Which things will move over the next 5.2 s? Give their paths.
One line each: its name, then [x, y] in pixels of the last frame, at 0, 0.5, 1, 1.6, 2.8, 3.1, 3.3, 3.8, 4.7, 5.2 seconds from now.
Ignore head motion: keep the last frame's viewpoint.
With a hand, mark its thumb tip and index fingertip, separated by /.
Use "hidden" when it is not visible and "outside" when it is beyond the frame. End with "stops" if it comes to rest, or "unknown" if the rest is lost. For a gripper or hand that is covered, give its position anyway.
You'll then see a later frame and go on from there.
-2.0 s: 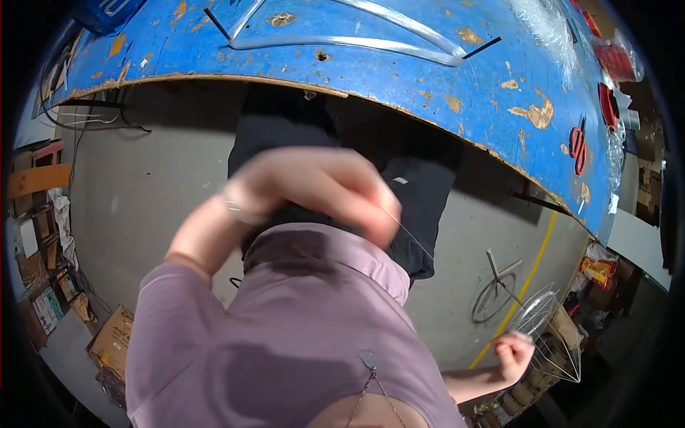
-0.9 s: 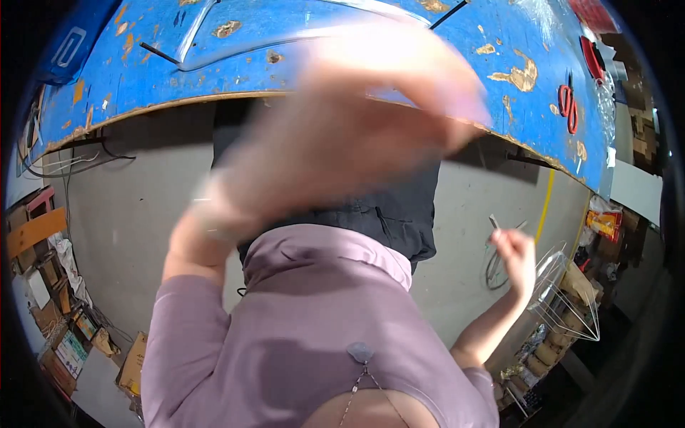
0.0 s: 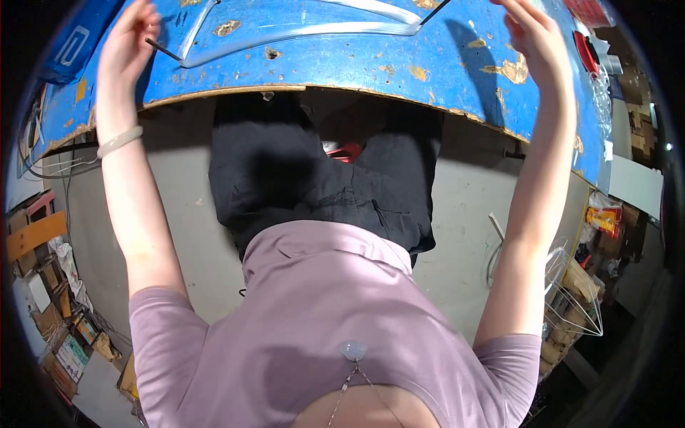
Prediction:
thin silver wire: [310, 30] [458, 232] [453, 206] [270, 33] [305, 33] [308, 35] [304, 30] [291, 34] stops
left hand: outside [454, 222]/[493, 189] [340, 183]/[341, 183] [102, 96]/[119, 109] [202, 24]/[189, 32] [214, 23]/[198, 28] [213, 17]/[196, 20] outside outside outside
right hand: [511, 3]/[499, 7] [460, 232]/[456, 235] [509, 236]/[502, 237] [425, 31]/[408, 32] [525, 166]/[525, 186] [509, 220]/[504, 236] [517, 224]/[509, 238] [528, 216]/[520, 229] [532, 200]/[524, 213] [523, 155]/[519, 172]

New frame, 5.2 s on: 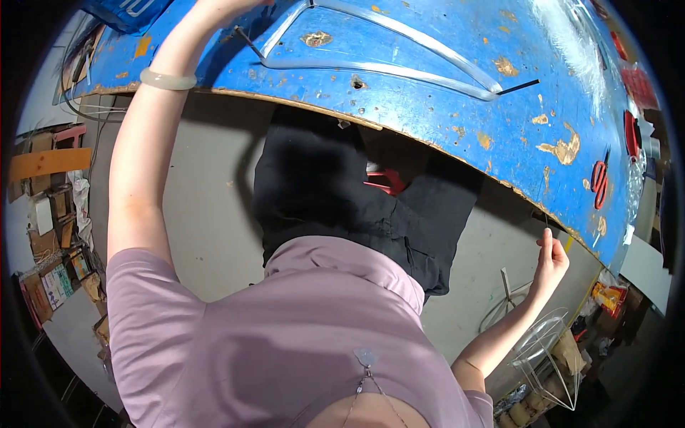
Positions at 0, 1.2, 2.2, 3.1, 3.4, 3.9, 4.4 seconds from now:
thin silver wire: [375, 67] [450, 313] [507, 194] [507, 202] [506, 200] [505, 200] [512, 201]
left hand: outside [437, 290]/[423, 297] [437, 73]/[420, 58] [433, 86]/[422, 76] [437, 91]/[429, 82] [465, 87]/[435, 89] [445, 81]/[420, 84]
right hand: [549, 231]/[540, 245] [468, 342]/[469, 340] [499, 218]/[481, 208] [495, 217]/[478, 210] [493, 216]/[476, 208] [492, 218]/[475, 212] [503, 225]/[502, 216]

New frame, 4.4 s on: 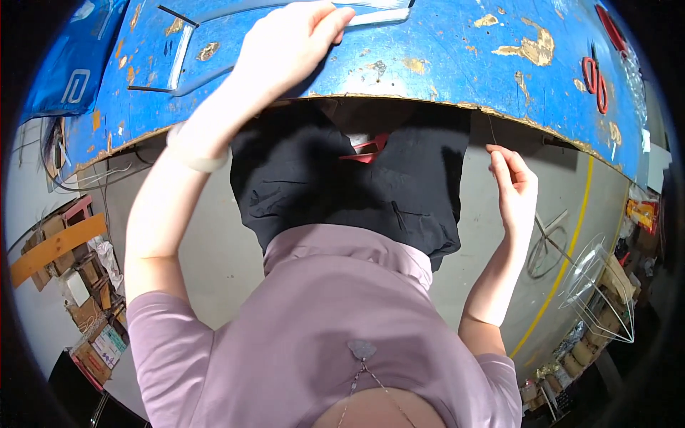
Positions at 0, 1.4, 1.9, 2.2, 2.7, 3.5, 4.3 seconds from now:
thin silver wire: [491, 126] [287, 65] [280, 85] [281, 86] [276, 84] [271, 78] [369, 16]
clear plastic tie strip: hidden hidden outside hidden hidden hidden [419, 131]
left hand: [348, 24]/[330, 39] [360, 36]/[337, 48] [377, 49]/[352, 58] [380, 51]/[352, 58] [377, 48]/[351, 58] [368, 44]/[347, 53] [351, 17]/[350, 40]

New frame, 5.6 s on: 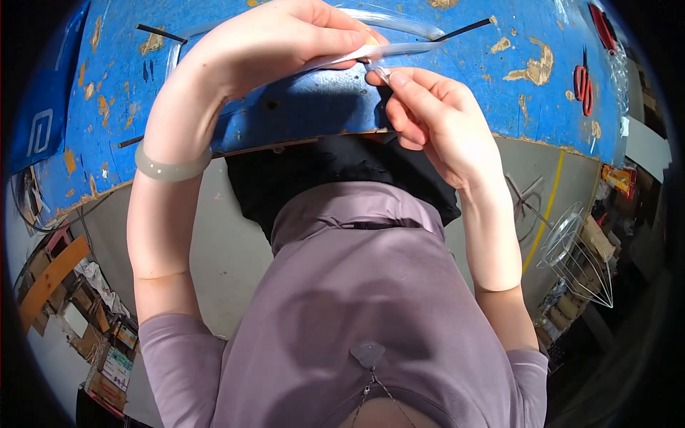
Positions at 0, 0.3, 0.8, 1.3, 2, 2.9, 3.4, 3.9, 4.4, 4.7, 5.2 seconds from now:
thin silver wire: [332, 60] [351, 55] [227, 105] stops
clear plastic tie strip: [374, 64] [391, 66] [377, 40] [412, 40] [412, 29] [420, 51] [411, 48] [419, 46] [419, 46] [415, 59] [414, 62]
left hand: [379, 37]/[385, 42] [394, 30]/[396, 27] [388, 19]/[391, 11] [420, 6]/outside [417, 13]/[419, 2] [424, 48]/[431, 33] [421, 36]/[415, 32] [415, 37]/[421, 29] [439, 30]/[460, 20] [418, 23]/[445, 18] [420, 26]/[441, 17]
right hand: [395, 75]/[372, 83] [419, 85]/[404, 73] [425, 56]/[413, 39] [402, 40]/[393, 30] [412, 36]/[394, 37] [429, 51]/[422, 40] [423, 54]/[428, 43] [423, 56]/[431, 42] [422, 56]/[430, 46] [419, 76]/[432, 81] [422, 86]/[436, 94]

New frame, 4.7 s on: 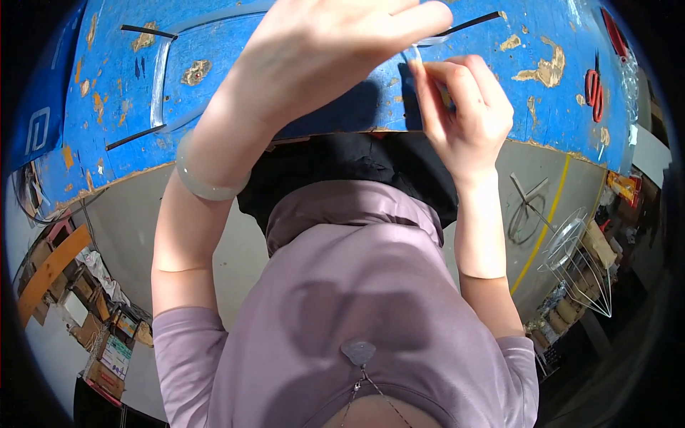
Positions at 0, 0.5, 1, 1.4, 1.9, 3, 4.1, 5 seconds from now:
clear plastic tie strip: [416, 53] [415, 57] [411, 52] [418, 57] [407, 28] [396, 22] [395, 41] [396, 60]
left hand: [419, 15]/[449, 10] [422, 17]/[444, 9] [406, 8]/[412, 4] [381, 39]/[390, 30] [375, 30]/[371, 26] [391, 46]/[410, 31] [383, 50]/[386, 46] [393, 61]/[399, 46]
right hand: [421, 72]/[435, 78] [424, 83]/[439, 92] [425, 87]/[439, 98] [416, 70]/[430, 67] [412, 50]/[418, 34] [408, 54]/[400, 39] [405, 52]/[397, 44] [410, 71]/[410, 56]

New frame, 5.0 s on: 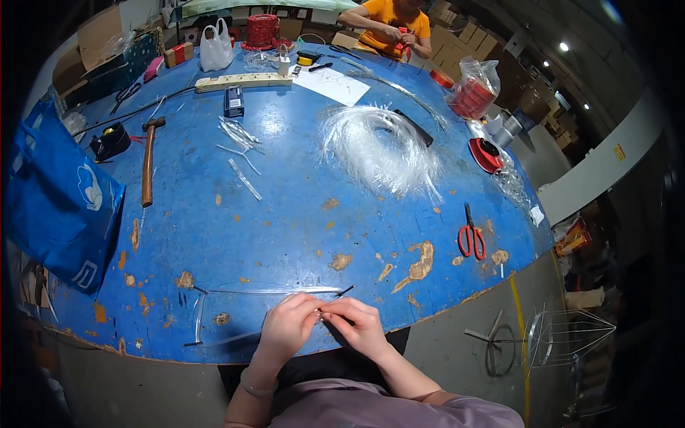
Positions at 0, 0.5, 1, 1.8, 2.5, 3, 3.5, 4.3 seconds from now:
clear plastic tie strip: [320, 311] [327, 304] [331, 302] [326, 295] [328, 296] [331, 296] [324, 304] [321, 306]
left hand: [319, 312]/[320, 304] [323, 307]/[323, 302] [327, 306]/[326, 303] [316, 301]/[325, 292] [319, 302]/[324, 294] [323, 304]/[327, 299] [316, 299]/[319, 292] [308, 295]/[310, 291]
right hand: [328, 315]/[326, 308] [336, 313]/[334, 305] [331, 307]/[334, 300] [329, 313]/[326, 300] [332, 312]/[331, 304] [331, 310]/[334, 308] [333, 316]/[338, 317] [332, 320]/[345, 326]

